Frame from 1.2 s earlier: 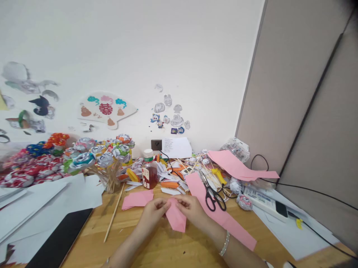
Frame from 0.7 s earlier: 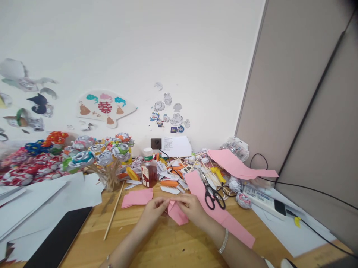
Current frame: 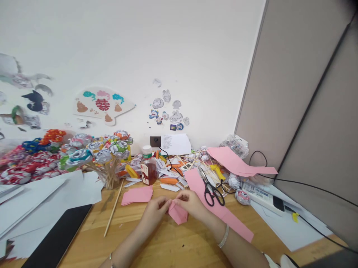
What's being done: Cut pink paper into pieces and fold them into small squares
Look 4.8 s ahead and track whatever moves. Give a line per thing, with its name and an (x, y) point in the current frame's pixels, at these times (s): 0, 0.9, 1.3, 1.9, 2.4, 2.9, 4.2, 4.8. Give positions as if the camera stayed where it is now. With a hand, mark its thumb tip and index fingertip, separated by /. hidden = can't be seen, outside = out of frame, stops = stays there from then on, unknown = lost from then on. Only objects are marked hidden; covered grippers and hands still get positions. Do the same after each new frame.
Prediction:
small pink paper piece: (178, 212) (178, 216) (176, 213) (176, 205) (172, 198) (173, 197) (172, 200) (173, 201)
left hand: (172, 200)/(172, 210) (173, 202)/(171, 211) (171, 199)/(168, 207) (171, 197)/(168, 201) (168, 194)/(165, 199) (168, 194)/(169, 189) (169, 196)/(168, 195) (170, 196)/(169, 199)
right hand: (174, 201)/(175, 202) (175, 202)/(176, 205) (176, 197)/(174, 202) (177, 193)/(175, 198) (179, 194)/(178, 193) (180, 191)/(176, 189) (178, 195)/(176, 194) (178, 195)/(177, 197)

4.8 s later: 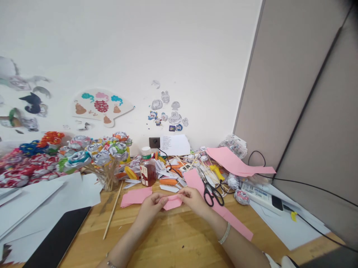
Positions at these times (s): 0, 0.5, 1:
right hand: (178, 196)/(177, 198) (178, 203)/(174, 198) (181, 203)/(173, 197)

